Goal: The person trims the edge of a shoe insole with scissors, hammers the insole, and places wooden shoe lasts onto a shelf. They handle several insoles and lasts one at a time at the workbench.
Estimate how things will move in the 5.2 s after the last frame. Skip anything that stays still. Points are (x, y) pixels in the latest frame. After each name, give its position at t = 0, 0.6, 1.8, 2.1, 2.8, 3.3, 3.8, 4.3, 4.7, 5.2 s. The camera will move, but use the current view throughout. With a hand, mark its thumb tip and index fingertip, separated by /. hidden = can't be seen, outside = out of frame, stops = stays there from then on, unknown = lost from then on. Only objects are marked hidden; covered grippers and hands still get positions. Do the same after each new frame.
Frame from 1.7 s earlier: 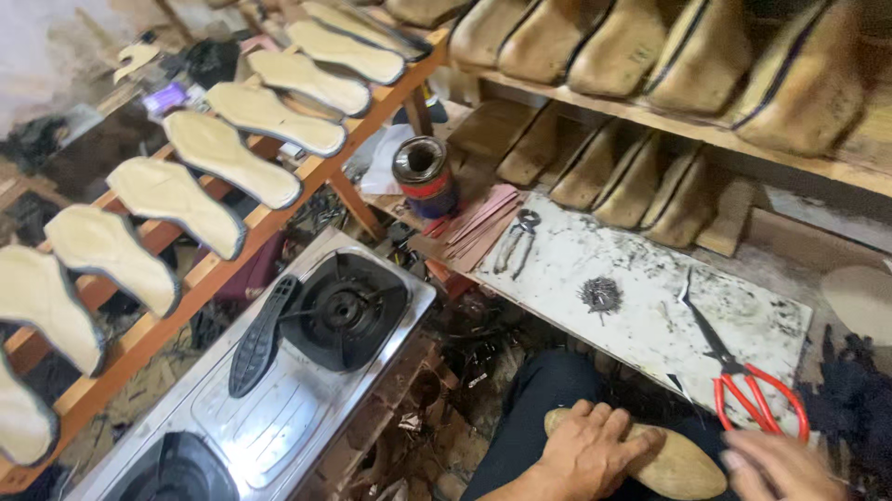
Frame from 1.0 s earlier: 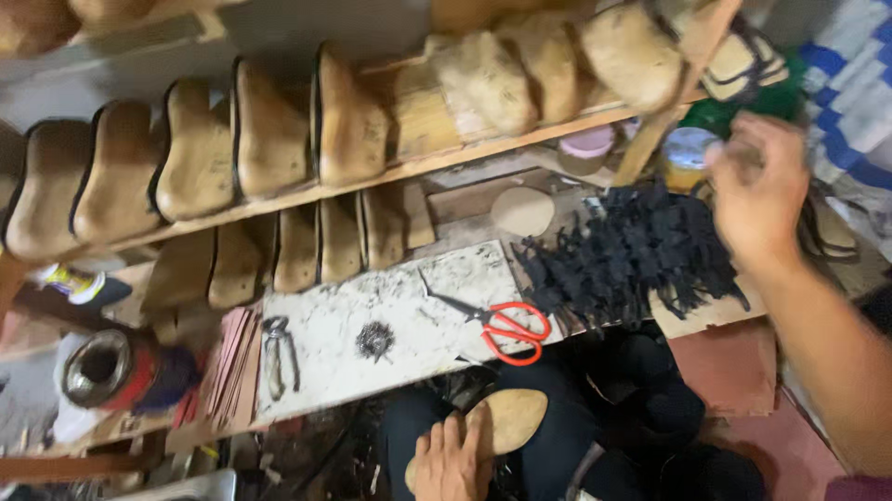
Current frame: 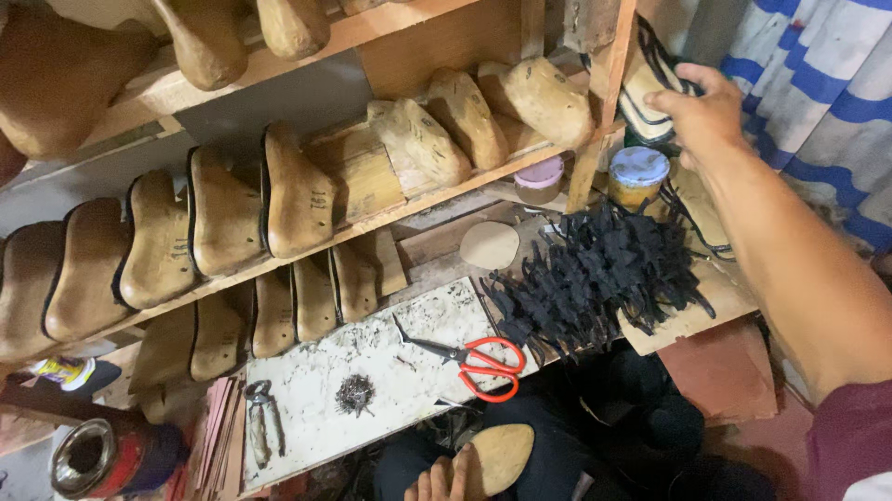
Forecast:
wooden shoe last: (481, 469) (479, 469) (476, 468) (472, 467) (470, 455) (468, 453) (466, 454) (469, 452) stops
stack of tan black-edged insoles: (649, 89) (617, 291) (466, 225) (471, 223) (461, 229) (455, 233) (460, 228) (466, 222) (461, 228) (457, 237)
left hand: (469, 467)/(462, 433) outside/(466, 439) (478, 493)/(469, 441) (472, 488)/(464, 438) (477, 485)/(459, 425) (472, 480)/(458, 426) (470, 477)/(456, 425) (472, 473)/(458, 422) (473, 482)/(460, 426) (474, 492)/(463, 429)
right hand: (651, 99)/(677, 69) (678, 367)/(688, 325) (470, 276)/(474, 241) (456, 248)/(464, 225) (500, 254)/(505, 231) (438, 277)/(425, 271) (437, 263)/(435, 244) (446, 264)/(466, 243) (460, 237)/(452, 212) (490, 338)/(479, 320)

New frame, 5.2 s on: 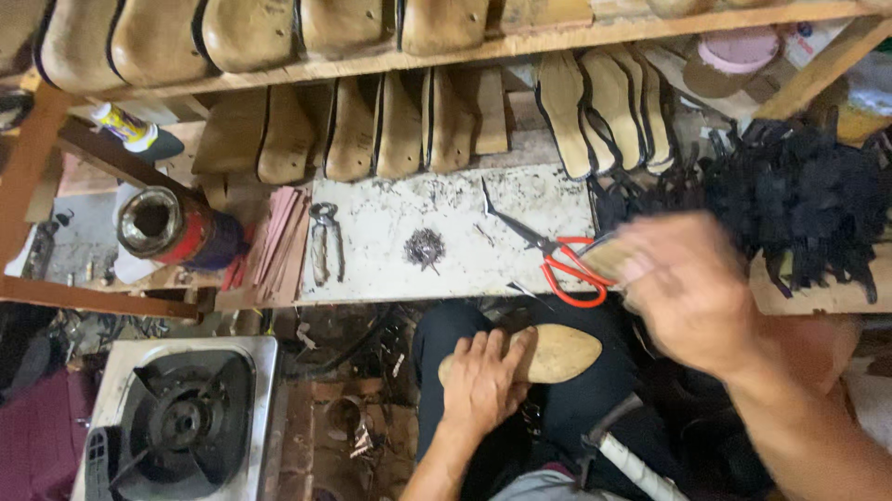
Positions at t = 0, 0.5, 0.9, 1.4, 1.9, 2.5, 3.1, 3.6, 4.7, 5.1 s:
wooden shoe last: (530, 356) (516, 362) (514, 363) (508, 358) (511, 364) (518, 374) (510, 379) (512, 343) (518, 339) (517, 337)
single tan black-edged insole: (613, 256) (582, 350) (536, 354) (528, 352) (529, 356) (518, 395) (509, 400) (517, 357) (528, 344) (528, 342)
left hand: (518, 387)/(527, 330) (475, 384)/(455, 332) (476, 382)/(454, 335) (475, 380)/(453, 331) (476, 377)/(446, 334) (444, 406)/(435, 383) (437, 415)/(429, 388) (459, 367)/(450, 353) (476, 345)/(465, 335) (477, 342)/(465, 331)
right hand: (629, 260)/(626, 234) (558, 370)/(552, 349) (509, 372)/(504, 354) (502, 370)/(495, 353) (502, 374)/(494, 358) (583, 404)/(582, 357) (576, 400)/(578, 368) (577, 336)/(582, 310) (424, 228)/(426, 219) (420, 224)/(423, 218)

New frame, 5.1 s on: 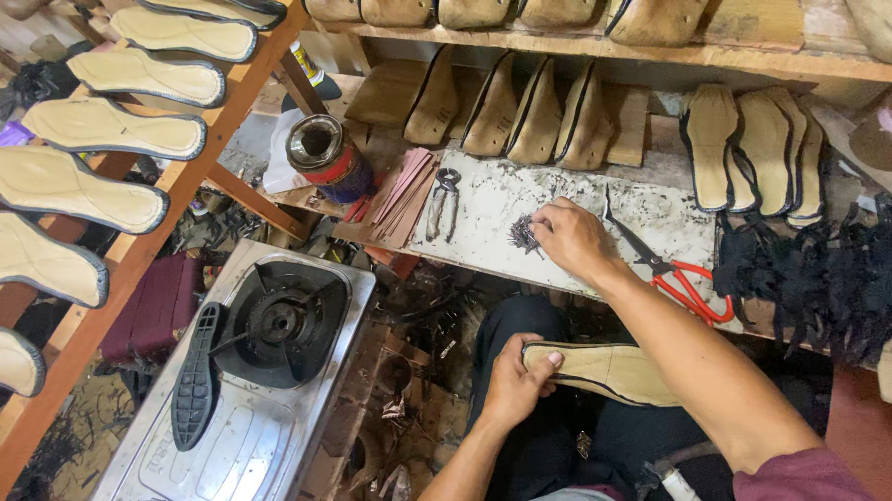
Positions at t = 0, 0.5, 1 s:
right hand: (532, 227)/(536, 223) (544, 244)/(544, 247) (546, 350)/(540, 336)

